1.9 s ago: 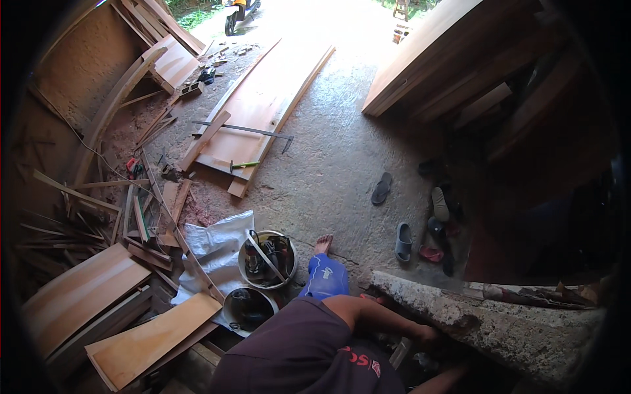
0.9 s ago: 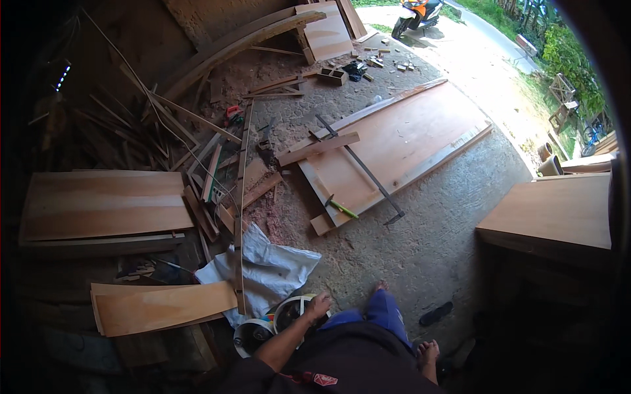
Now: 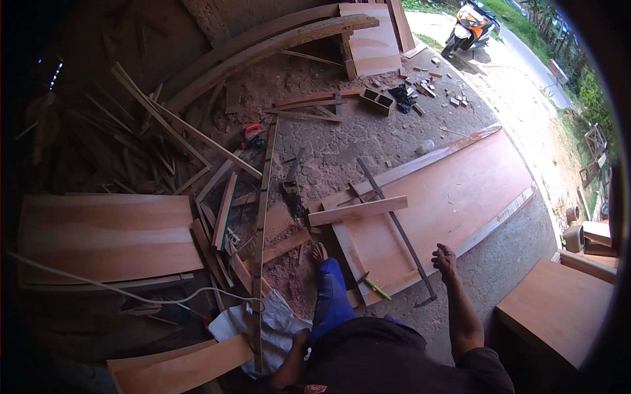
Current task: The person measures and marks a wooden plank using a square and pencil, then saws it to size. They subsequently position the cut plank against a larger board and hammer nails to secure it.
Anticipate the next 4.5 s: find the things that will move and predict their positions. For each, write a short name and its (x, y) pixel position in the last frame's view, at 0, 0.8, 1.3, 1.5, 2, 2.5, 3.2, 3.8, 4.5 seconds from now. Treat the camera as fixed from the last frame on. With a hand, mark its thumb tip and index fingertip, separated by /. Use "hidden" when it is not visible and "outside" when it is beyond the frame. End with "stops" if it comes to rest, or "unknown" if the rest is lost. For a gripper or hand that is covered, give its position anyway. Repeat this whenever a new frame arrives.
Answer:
short wooden plank: (358, 210) (358, 210) (358, 210) (358, 210) (358, 210) (358, 210) (358, 210) (363, 220) (371, 212)
metal try square: (295, 165) (295, 165) (295, 165) (295, 165) (295, 165) (295, 165) (295, 165) (297, 166) (286, 152)
left hand: (306, 326)/(309, 328) (274, 177)/(276, 181) (327, 97)/(326, 100) (359, 100)/(359, 104) (365, 157)/(377, 163) (371, 176)/(374, 177) (374, 199)/(379, 208) (367, 220)/(369, 226) (361, 222)/(373, 228)
right hand: (437, 252)/(436, 247) (360, 222)/(360, 224) (339, 184)/(340, 189) (321, 171)/(323, 178) (316, 167)/(316, 173) (285, 167)/(280, 169) (288, 171)/(284, 173) (298, 170)/(295, 169) (288, 158)/(287, 154)

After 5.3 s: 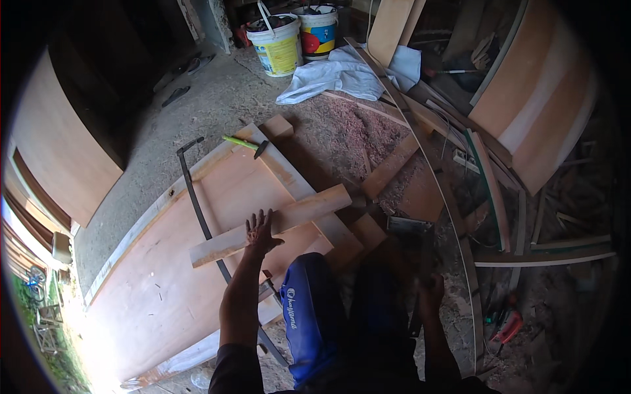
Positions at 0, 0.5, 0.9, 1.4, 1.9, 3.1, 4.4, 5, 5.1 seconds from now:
short wooden plank: (273, 224) (280, 238) (283, 236) (284, 237) (294, 234) (284, 241) (279, 245) (286, 250) (281, 256)
metal try square: (426, 248) (412, 236) (390, 216) (352, 210) (339, 182) (316, 189) (267, 209) (282, 207) (276, 214)
green-handled hammer: (245, 144) (245, 144) (245, 144) (245, 144) (245, 144) (245, 144) (245, 144) (256, 136) (251, 142)
left hand: (283, 241)/(272, 209) (268, 247)/(270, 232) (291, 247)/(280, 216) (301, 237)/(283, 204) (327, 221)/(333, 199) (328, 238)/(328, 208) (292, 255)/(269, 234) (301, 257)/(281, 235) (299, 259)/(278, 239)
right hand: (420, 282)/(431, 277) (403, 266)/(413, 262) (383, 244)/(392, 239) (366, 240)/(374, 227) (347, 205)/(353, 196) (337, 218)/(340, 208) (404, 239)/(407, 224) (270, 145)/(267, 140) (268, 155)/(267, 149)

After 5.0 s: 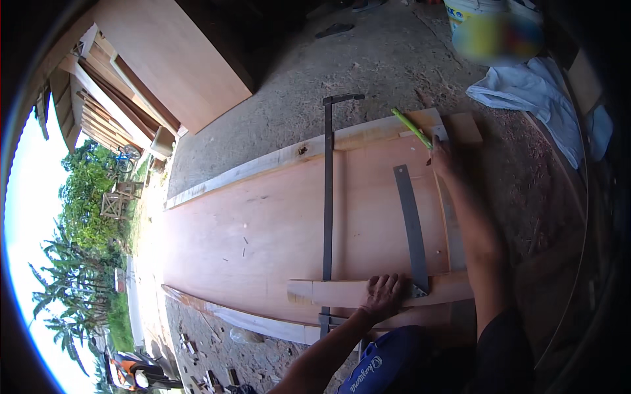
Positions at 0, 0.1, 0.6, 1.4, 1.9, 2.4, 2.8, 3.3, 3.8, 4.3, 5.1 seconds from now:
short wooden plank: (394, 292) (386, 295) (388, 283) (393, 277) (270, 392) outside (151, 392) (144, 359) (158, 341) (172, 330) (180, 332)
metal try square: (414, 236) (403, 240) (391, 234) (411, 236) (245, 353) outside (140, 377) (139, 356) (151, 336) (166, 329) (164, 336)
green-handled hammer: (415, 130) (406, 134) (444, 201) (497, 353) (441, 379) outside (270, 393) (195, 334) (188, 312) (211, 307) (208, 307)
hand saw: hidden hidden hidden (512, 310) (449, 329) (348, 339) (260, 329) (197, 298) (191, 277) (211, 265) (206, 264)
left hand: (405, 307)/(399, 274) (402, 308)/(393, 276) (401, 301)/(392, 271) (402, 291)/(403, 262) outside/(278, 375) outside outside/(150, 392) (144, 368)/(141, 364) (158, 344)/(154, 342) (174, 337)/(168, 335) (184, 344)/(176, 341)
right hand: (428, 149)/(427, 140) (421, 158)/(422, 149) (471, 218)/(473, 210) (489, 362)/(502, 352) outside/(498, 390) outside outside (204, 349)/(208, 343) (193, 323)/(195, 318) (217, 316)/(218, 310) (215, 313)/(211, 302)

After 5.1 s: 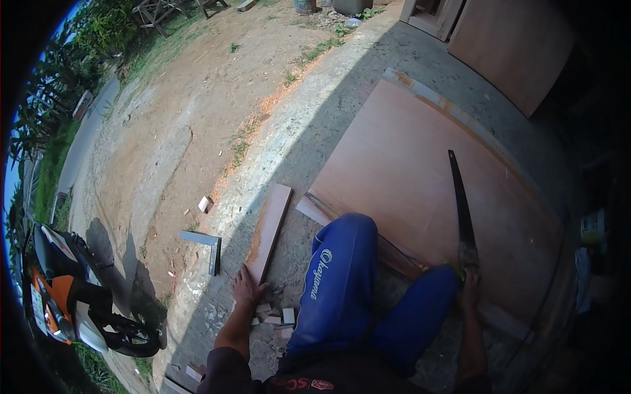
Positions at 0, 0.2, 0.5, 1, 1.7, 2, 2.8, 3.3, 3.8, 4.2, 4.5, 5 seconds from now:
short wooden plank: (259, 251) (257, 247) (257, 207) (329, 147) (313, 160) (320, 147) (334, 137) stops
green pencil: hidden hidden hidden (404, 232) (328, 173) (316, 176) (375, 185) (406, 229) (395, 211) (404, 218) (392, 201) (329, 195)
left hand: (264, 281)/(240, 264) (261, 283)/(237, 263) (265, 239)/(239, 221) (335, 165)/(314, 149) (311, 148)/(311, 157) (313, 148)/(317, 152) (299, 177)/(293, 184) (305, 172)/(301, 179) (304, 170)/(298, 178) (300, 172)/(296, 183) (305, 170)/(299, 180) (308, 170)/(296, 178)
right hand: (461, 283)/(470, 269) (465, 281)/(471, 273) (463, 243)/(466, 238) (399, 228)/(403, 222) (317, 167)/(318, 178) (307, 172)/(313, 176) (371, 163)/(374, 160) (410, 207)/(408, 205) (399, 188)/(391, 189) (408, 197)/(400, 198) (400, 182)/(392, 184) (334, 194)/(333, 195)

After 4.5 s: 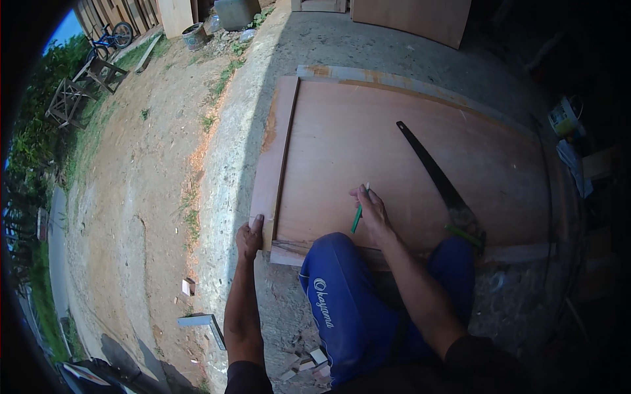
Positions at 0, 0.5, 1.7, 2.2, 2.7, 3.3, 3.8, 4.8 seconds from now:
short wooden plank: (273, 163) (271, 165) (270, 163) (270, 164) (310, 177) (341, 244) (393, 258) (374, 264)
green-handled hammer: (466, 235) (466, 235) (466, 235) (466, 235) (466, 235) (466, 235) (458, 215) (497, 215)
green pencil: (360, 209) (294, 232) (277, 239) (295, 220) (322, 182) (399, 242) hidden hidden
left hand: (259, 216)/(259, 226) (262, 216)/(255, 226) (258, 218)/(252, 228) (252, 217)/(255, 232) (309, 212)/(302, 211) (337, 251)/(337, 237) (388, 262)/(389, 253) (212, 317)/(208, 327)
right hand: (359, 187)/(352, 191) (298, 230)/(298, 229) (285, 240)/(274, 242) (288, 224)/(289, 222) (314, 198)/(325, 180) (400, 245)/(395, 229) (464, 231)/(467, 212) (431, 274)/(435, 258)

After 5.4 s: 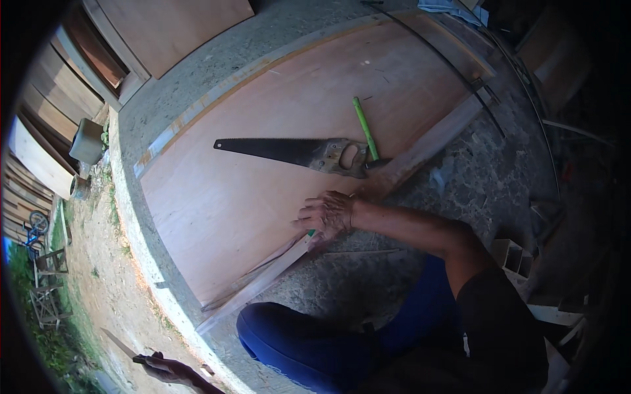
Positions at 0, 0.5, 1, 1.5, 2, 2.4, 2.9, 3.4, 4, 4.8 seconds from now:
short wooden plank: (279, 268) (302, 266) (314, 236) (358, 213) (362, 199) (379, 187) stops
metal try square: (126, 349) (325, 195) (455, 157) (451, 153) (426, 162) (433, 164) stops
green pencil: (312, 232) (388, 203) (449, 177) (448, 163) (426, 175) (444, 162) (436, 150) (430, 151) (425, 150) (423, 164)
left hand: (146, 361)/(141, 357) (245, 192)/(244, 181) (315, 241)/(306, 229) (380, 178)/(364, 154) (391, 164)/(378, 133) (401, 167)/(380, 133) (402, 166)/(382, 134) (403, 166)/(382, 135) (401, 167)/(381, 135) (408, 168)/(381, 136)
right hand: (306, 241)/(291, 221) (353, 211)/(352, 196) (439, 171)/(433, 179) (443, 162)/(438, 167) (423, 176)/(421, 177) (445, 169)/(441, 159) (437, 163)/(435, 144) (431, 161)/(429, 147) (429, 159)/(424, 143) (427, 167)/(420, 159)

